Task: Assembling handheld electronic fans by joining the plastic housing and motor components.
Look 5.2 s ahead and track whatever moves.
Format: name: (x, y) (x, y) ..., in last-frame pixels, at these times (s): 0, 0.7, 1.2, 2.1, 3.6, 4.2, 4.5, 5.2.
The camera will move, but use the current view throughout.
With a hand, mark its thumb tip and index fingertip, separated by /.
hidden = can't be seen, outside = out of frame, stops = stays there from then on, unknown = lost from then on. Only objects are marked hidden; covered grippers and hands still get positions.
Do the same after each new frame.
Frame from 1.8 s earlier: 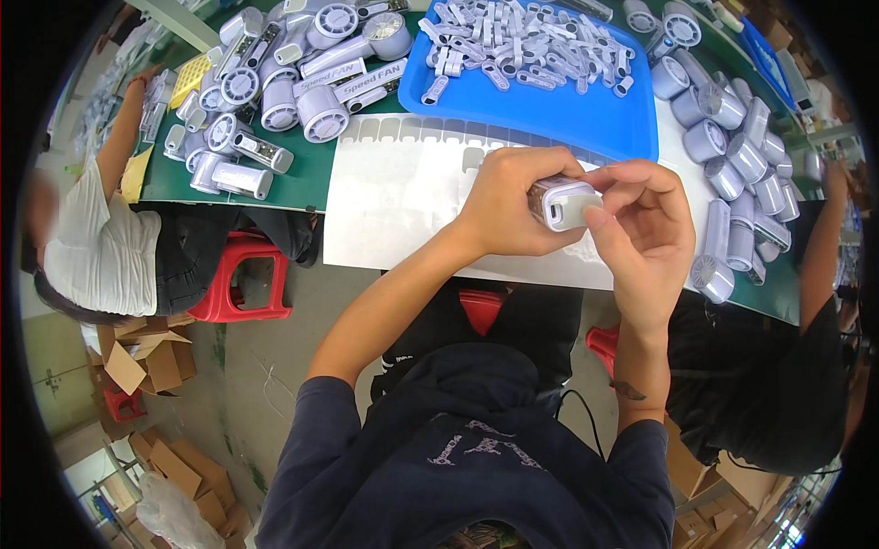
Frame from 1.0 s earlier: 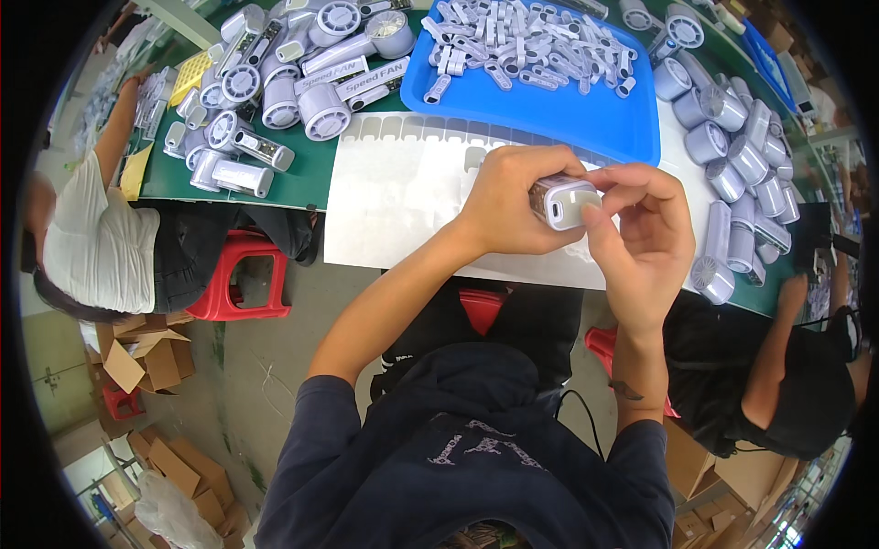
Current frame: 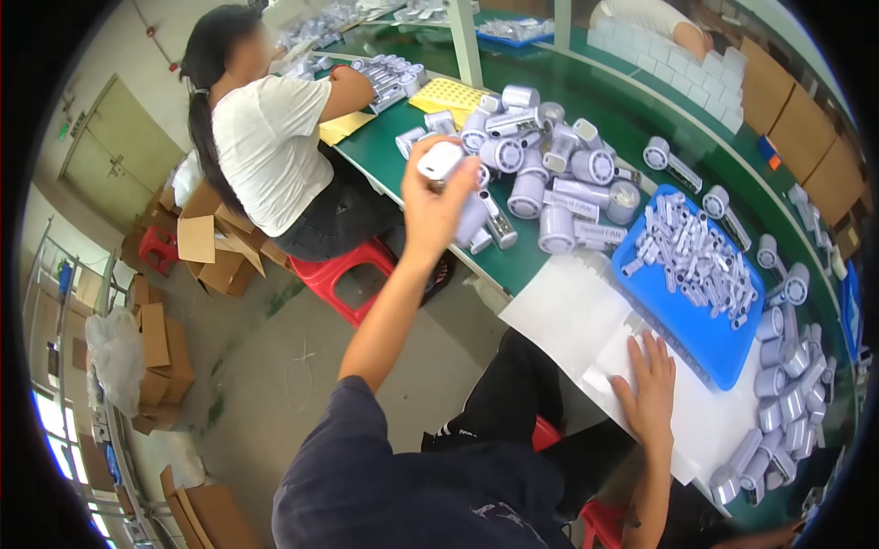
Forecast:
lavender handheld fan: (450, 181) (357, 169) (360, 157) (394, 135) (391, 142) stops
lavender handheld fan: (670, 162) (670, 162) (670, 162) (671, 156) (667, 364) (688, 375) (666, 362) (666, 362)
small lavender cover plate: hidden hidden hidden hidden (710, 344) (690, 366) (671, 361) (669, 365)
left hand: (477, 162)/(457, 145) (381, 129)/(356, 124) (392, 130)/(385, 121) (386, 136)/(381, 127) (638, 378)/(672, 334) (663, 376)/(691, 352) (644, 371)/(663, 348) (648, 369)/(664, 351)
right hand: (614, 380)/(634, 343) (619, 365)/(640, 330) (675, 271)/(678, 259) (683, 168)/(691, 155) (711, 352)/(712, 342) (682, 373)/(697, 351) (673, 373)/(677, 357) (676, 380)/(677, 365)

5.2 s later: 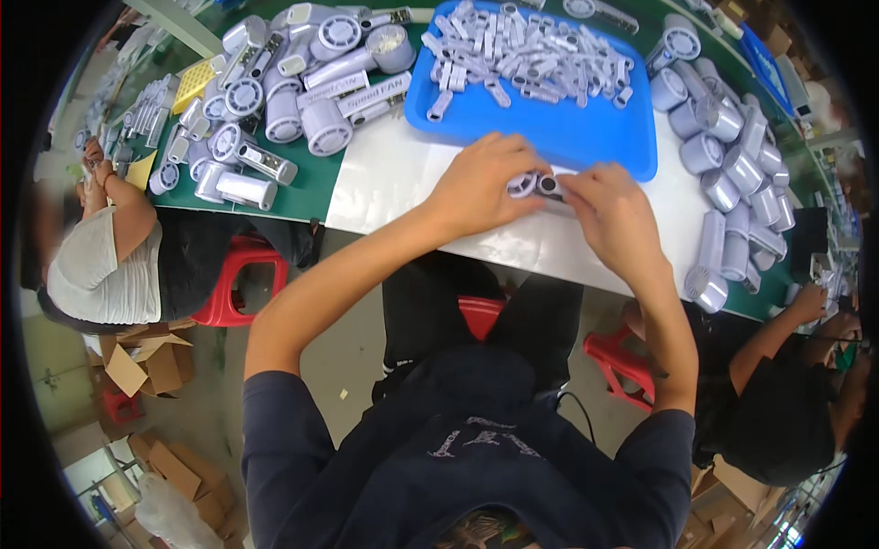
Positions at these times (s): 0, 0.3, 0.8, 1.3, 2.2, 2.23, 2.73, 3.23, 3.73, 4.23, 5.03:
lavender handheld fan: (544, 187) (545, 183) (550, 225) (539, 235) (388, 199) (376, 201) (366, 192) (335, 201) (368, 190) (384, 187) (398, 168)
small lavender cover plate: (555, 187) (558, 182) (554, 215) (546, 210) (382, 194) (374, 200) (387, 211) (327, 211) (360, 199) (369, 196) hidden
small gray sticker: hidden hidden hidden hidden hidden hidden hidden hidden hidden (511, 183) (547, 189)
left hand: (533, 203)/(539, 174) (538, 196)/(547, 167) (537, 225)/(548, 205) (541, 219)/(549, 180) (402, 212)/(377, 169) (401, 215)/(373, 169) (371, 213)/(385, 152) (342, 188)/(346, 155) (375, 179)/(381, 155) (382, 177)/(387, 155) (404, 162)/(386, 133)
right hand: (575, 199)/(566, 182) (577, 194)/(569, 178) (561, 233)/(564, 189) (560, 219)/(560, 181) (525, 176)/(519, 154) (512, 179)/(506, 155) (418, 239)/(410, 164) (520, 166)/(521, 150) (518, 171)/(520, 159) (508, 181)/(510, 176) (557, 195)/(568, 187)

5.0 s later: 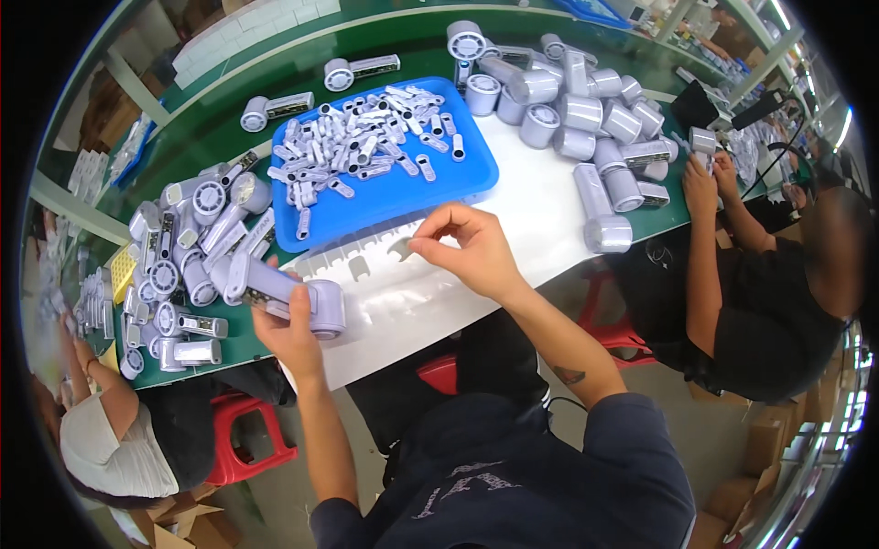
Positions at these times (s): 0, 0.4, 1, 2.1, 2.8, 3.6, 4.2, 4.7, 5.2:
lavender handheld fan: (286, 292) (406, 261) (420, 263) (421, 261) (422, 261) (112, 307) (136, 276) hidden hidden
lavender handheld fan: (276, 108) (276, 108) (276, 108) (276, 108) (276, 108) (276, 108) (276, 108) (276, 108) (251, 137)
small lavender cover plate: hidden hidden hidden hidden hidden hidden hidden (357, 182) (361, 128)
small gray sticker: (402, 248) (458, 242) (423, 265) (419, 266) (419, 266) (104, 326) hidden hidden hidden
left hand: (293, 284)/(272, 267) (433, 266)/(417, 246) (444, 274)/(426, 248) (446, 273)/(426, 248) (444, 272)/(430, 249) (117, 289)/(97, 285) (146, 270)/(129, 253) (182, 148)/(177, 127) (243, 148)/(245, 123)
right hand: (413, 248)/(418, 237) (460, 239)/(459, 176) (430, 269)/(425, 221) (426, 268)/(422, 221) (427, 270)/(424, 224) (452, 250)/(439, 237) (419, 263)/(408, 250) (363, 192)/(358, 177) (373, 142)/(361, 119)

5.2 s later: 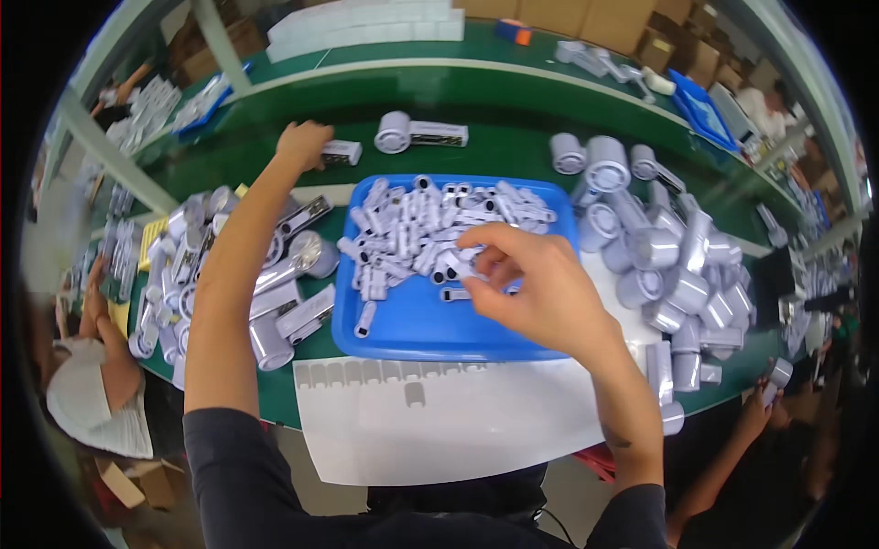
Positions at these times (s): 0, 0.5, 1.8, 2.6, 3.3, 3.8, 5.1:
lavender handheld fan: (330, 151) (426, 191) (506, 390) (513, 399) (490, 386) (315, 421) (494, 422)
small lavender cover plate: (470, 261) (536, 410) (514, 395) (509, 409) (481, 397) (304, 434) hidden
small gray sticker: (415, 394) (415, 394) hidden hidden hidden (419, 389) (489, 488)
left hand: (317, 165)/(327, 136) (399, 232)/(404, 184) (494, 405)/(502, 384) (494, 414)/(507, 390) (473, 403)/(475, 368) (330, 412)/(319, 391) (507, 439)/(500, 419)
right hand: (479, 287)/(472, 247) (532, 434)/(530, 383) (528, 403)/(524, 390) (518, 415)/(521, 379) (546, 379)/(544, 354) (424, 378)/(421, 365) (505, 464)/(531, 402)

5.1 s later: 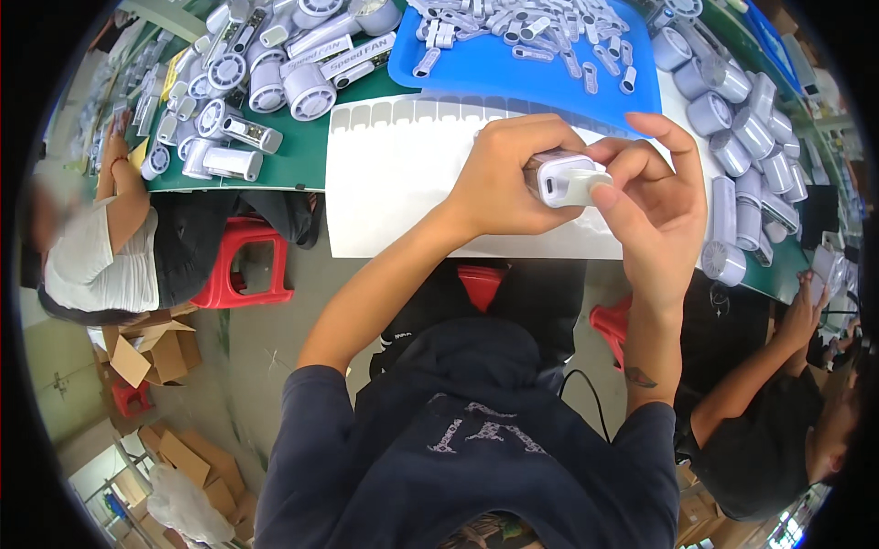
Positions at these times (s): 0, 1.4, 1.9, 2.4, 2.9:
lavender handheld fan: (563, 178) (564, 177) (556, 166) (150, 116) (180, 97)
small gray sticker: (586, 187) (576, 182) (569, 166) (151, 109) hidden
left hand: (579, 198)/(575, 163) (585, 201)/(575, 162) (577, 192)/(572, 155) (185, 86)/(169, 62) (178, 109)/(164, 92)
right hand: (593, 189)/(625, 110) (583, 189)/(611, 110) (593, 162)/(606, 103) (546, 187)/(536, 167) (526, 199)/(520, 163)

